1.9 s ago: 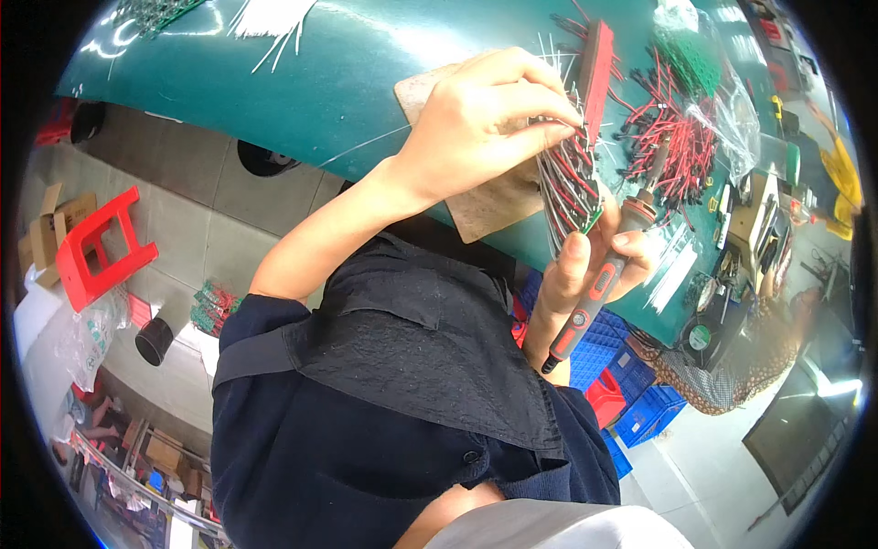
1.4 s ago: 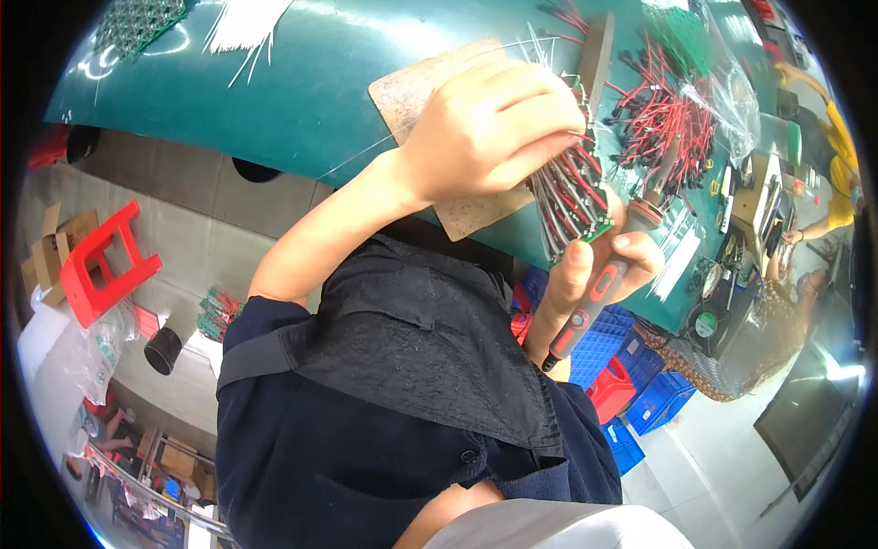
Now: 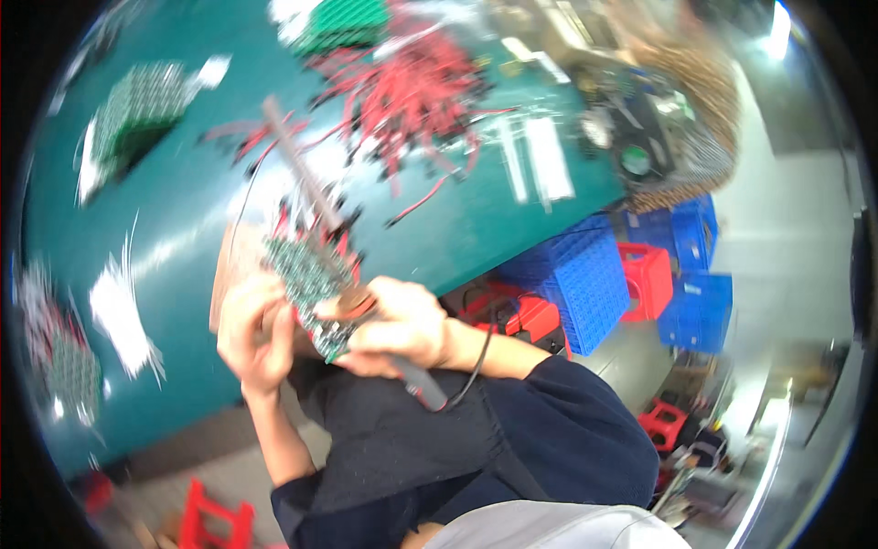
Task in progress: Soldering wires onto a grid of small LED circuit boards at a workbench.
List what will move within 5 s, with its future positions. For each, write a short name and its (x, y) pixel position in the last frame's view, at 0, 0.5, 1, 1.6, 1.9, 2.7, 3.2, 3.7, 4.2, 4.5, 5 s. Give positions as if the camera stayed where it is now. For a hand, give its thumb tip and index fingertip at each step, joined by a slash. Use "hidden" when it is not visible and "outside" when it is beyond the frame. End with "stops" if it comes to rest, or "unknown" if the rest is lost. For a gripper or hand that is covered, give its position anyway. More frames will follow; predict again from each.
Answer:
grey and red soldering iron: (377, 329) (378, 312) (432, 295) (389, 308) (303, 329) (303, 312) (311, 304) (305, 302) (302, 310) (314, 319) (407, 280)
green circuit board panel with red and white wires: (310, 285) (317, 283) (349, 282) (311, 288) (274, 288) (277, 310) (283, 304) (282, 304) (283, 304) (281, 295) (336, 262)
thin silver solder wire: (238, 388) (246, 386) (255, 383) hidden hidden (239, 417) (243, 415) (242, 415) (241, 417) (240, 415) hidden
left hand: (285, 303)/(277, 292) (288, 304)/(277, 298) (327, 287)/(319, 276) (294, 291)/(283, 278) (236, 326)/(250, 312) (253, 322)/(243, 326) (256, 322)/(247, 326) (256, 323)/(247, 326) (255, 322)/(249, 327) (245, 320)/(240, 324) (291, 231)/(279, 214)
right hand: (347, 361)/(350, 338) (349, 336)/(365, 322) (389, 328)/(421, 292) (345, 340)/(365, 321) (297, 334)/(284, 335) (293, 340)/(274, 312) (299, 313)/(267, 308) (294, 313)/(262, 308) (288, 315)/(260, 307) (311, 348)/(299, 331) (375, 306)/(405, 267)

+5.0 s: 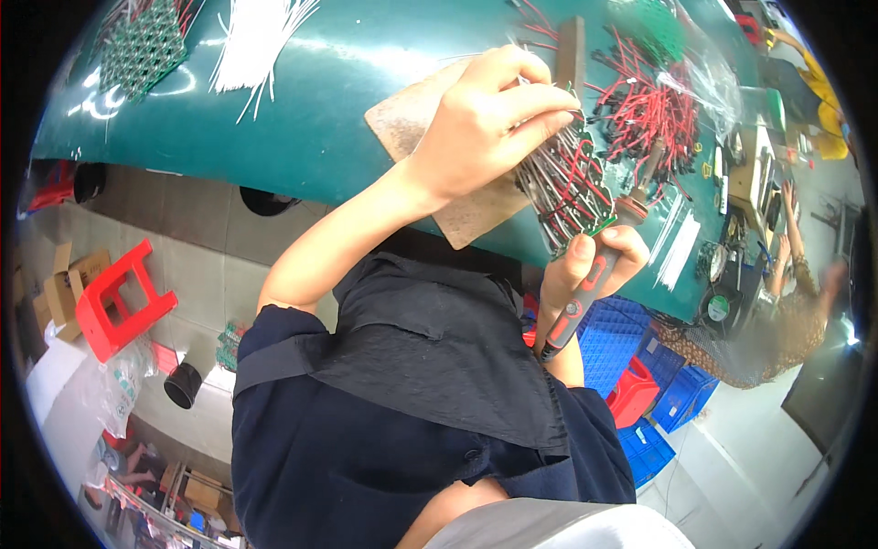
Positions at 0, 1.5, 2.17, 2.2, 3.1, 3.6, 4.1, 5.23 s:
grey and red soldering iron: (613, 244) (616, 250) (556, 229) (537, 221) (473, 198) (544, 163) (548, 153) (632, 266)
green circuit board panel with red and white wires: (576, 178) (583, 191) (521, 158) (509, 157) (472, 141) (467, 157) (469, 157) (619, 157)
left hand: (558, 120)/(571, 101) (565, 138)/(574, 121) (502, 130)/(506, 113) (488, 130)/(490, 113) (414, 144)/(407, 142) (420, 140)/(411, 139) (422, 140)/(412, 138) (552, 55)/(555, 39)
right hand: (572, 239)/(613, 233) (581, 245)/(617, 236) (494, 220)/(524, 224) (481, 217)/(507, 219) (437, 206)/(442, 175) (505, 156)/(503, 127) (507, 153)/(495, 126) (638, 219)/(642, 218)

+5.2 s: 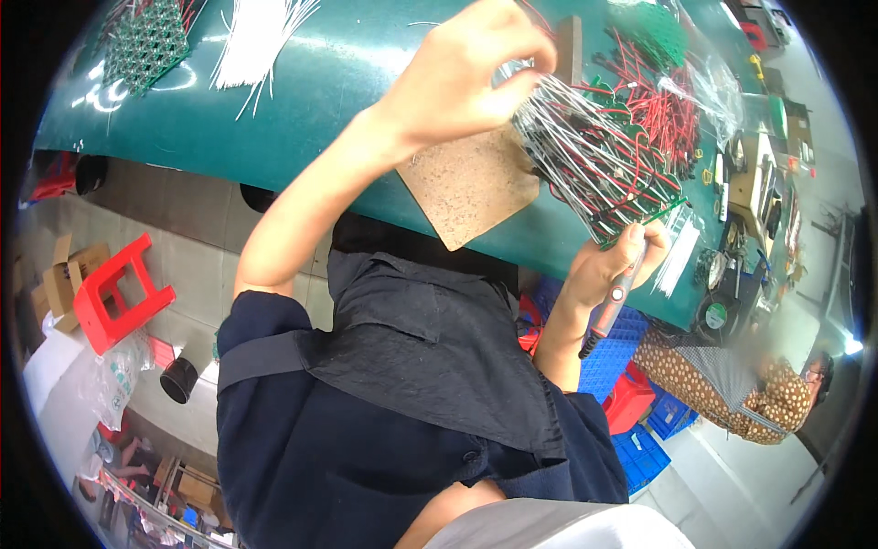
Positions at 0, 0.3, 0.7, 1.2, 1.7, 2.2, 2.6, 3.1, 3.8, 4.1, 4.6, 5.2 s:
grey and red soldering iron: (628, 272) (629, 277) (613, 283) (613, 282) (612, 282) (606, 269) (488, 221) (485, 178) (507, 207) (474, 198) (636, 283) (621, 284)
green circuit board panel with red and white wires: (617, 162) (624, 169) (606, 174) (610, 173) (609, 173) (595, 175) (468, 152) (455, 159) (455, 150) (458, 151) (616, 174) (596, 198)
thin silver solder wire: hidden (322, 157) hidden hidden hidden hidden (355, 202) (317, 226) (324, 183) (328, 164) (336, 133) hidden
left hand: (552, 58)/(555, 42) (409, 125)/(427, 120) (528, 94)/(546, 81) (563, 108)/(570, 100) (563, 105)/(570, 97) (562, 108)/(568, 95) (456, 113)/(456, 106) (434, 122)/(433, 103) (402, 81)/(394, 70) outside (455, 90)/(466, 78) (545, 77)/(551, 65)
right hand: (635, 226)/(639, 225) (636, 232)/(641, 229) (617, 239)/(629, 234) (616, 242)/(626, 236) (614, 240)/(626, 235) (587, 237)/(604, 239) (457, 223)/(469, 217) (471, 183)/(466, 162) (464, 196)/(489, 180) (431, 220)/(462, 205) (650, 236)/(653, 223) (595, 258)/(623, 267)

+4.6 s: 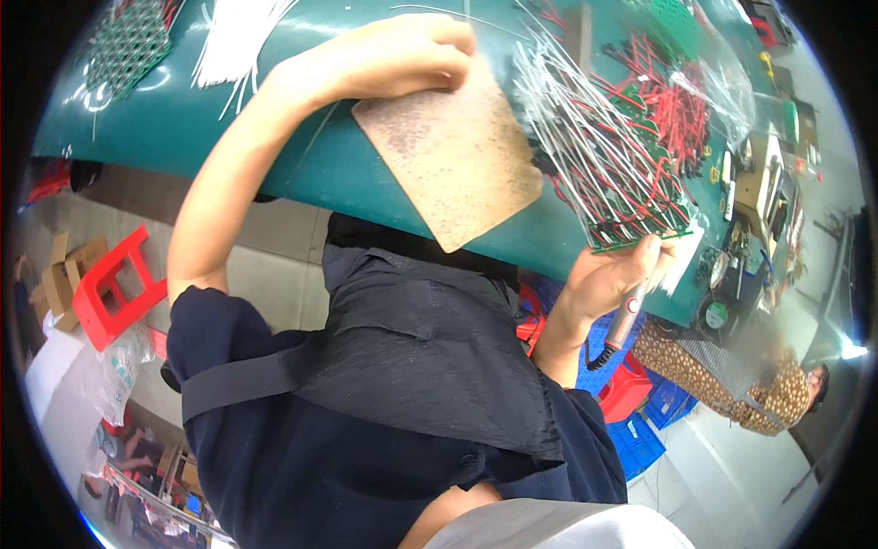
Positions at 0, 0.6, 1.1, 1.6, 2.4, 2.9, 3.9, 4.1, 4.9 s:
grey and red soldering iron: (638, 288) (622, 285) (610, 285) (613, 276) (670, 284) (672, 270) (650, 262) (646, 260) (590, 237)
green circuit board panel with red and white wires: (620, 172) (598, 194) (582, 202) (602, 203) (607, 201) (602, 203) (597, 203) (595, 202) (550, 185)
left hand: (447, 81)/(459, 68) (545, 69)/(553, 56) (683, 188)/(691, 175) (606, 164)/(609, 153) (601, 169)/(613, 164) (606, 175)/(615, 167) (609, 178)/(618, 171) (608, 176)/(616, 170) (514, 143)/(527, 131)
right hand: (655, 240)/(658, 225) (596, 256)/(625, 267) (580, 253)/(616, 264) (580, 246)/(616, 257) (649, 308)/(667, 265) (666, 284)/(671, 257) (635, 259)/(644, 241) (633, 255)/(642, 236) (511, 249)/(579, 230)

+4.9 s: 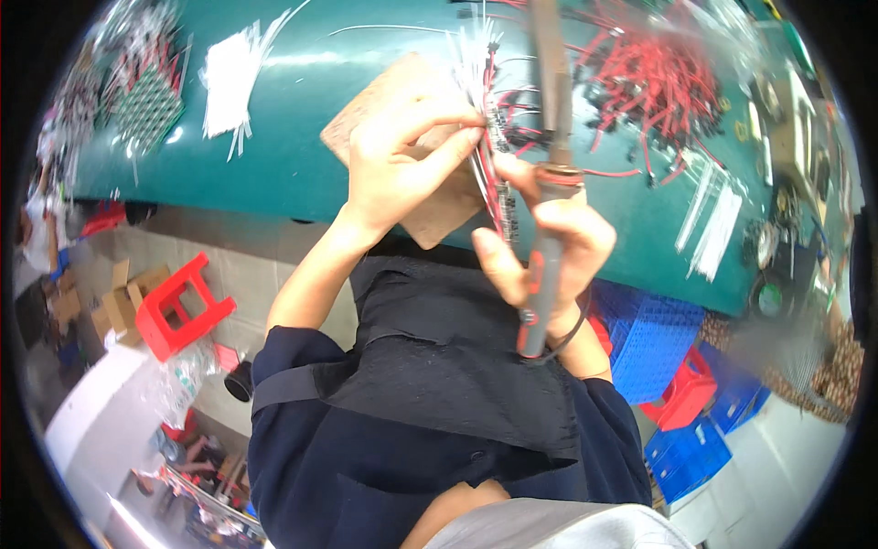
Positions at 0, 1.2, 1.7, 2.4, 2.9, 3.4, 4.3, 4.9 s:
grey and red soldering iron: (551, 213) (502, 166) (529, 196) (514, 222) (496, 213) (497, 219) (494, 217) (515, 218)
green circuit board panel with red and white wires: (499, 165) (432, 169) (453, 153) (478, 163) (460, 163) (448, 163) stops
single white wire: (388, 27) hidden hidden hidden hidden hidden (301, 165) (300, 165)
left hand: (464, 131)/(469, 116) (385, 139)/(377, 133) (353, 46)/(354, 30) (336, 39)/(336, 31) (285, 149)/(287, 131) (351, 168)/(343, 154) stops
right hand: (469, 237)/(527, 205) (473, 167)/(465, 142) (452, 227)/(489, 205) (460, 237)/(490, 230) (449, 232)/(472, 223) stops

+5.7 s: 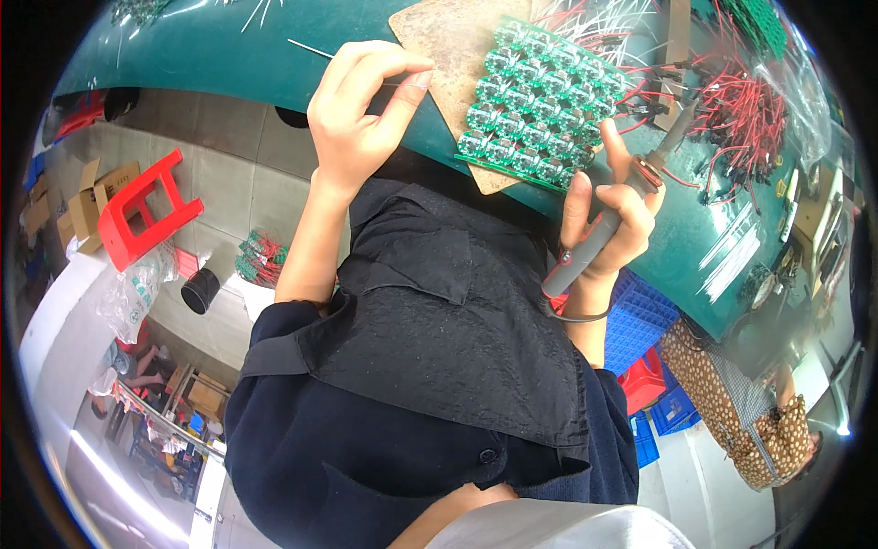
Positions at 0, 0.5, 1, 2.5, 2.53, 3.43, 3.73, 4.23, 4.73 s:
grey and red soldering iron: (624, 203) (621, 201) (619, 200) (606, 202) (606, 202) (595, 207) (593, 205) (558, 167) (700, 257)
green circuit board panel with red and white wires: (540, 104) (540, 104) (538, 103) (528, 98) (528, 98) (523, 90) (524, 87) (523, 81) (725, 162)
left hand: (426, 74)/(419, 62) (427, 72)/(421, 64) (425, 72)/(421, 62) (422, 74)/(423, 61) (422, 74)/(423, 62) (434, 71)/(428, 63) (433, 74)/(429, 64) (433, 96)/(428, 85) (663, 154)/(694, 152)
right hand: (572, 166)/(597, 189) (579, 164)/(591, 187) (574, 165)/(588, 190) (562, 170)/(573, 190) (562, 170)/(573, 190) (550, 178)/(559, 198) (550, 177)/(556, 200) (507, 165)/(538, 182) (683, 198)/(717, 232)

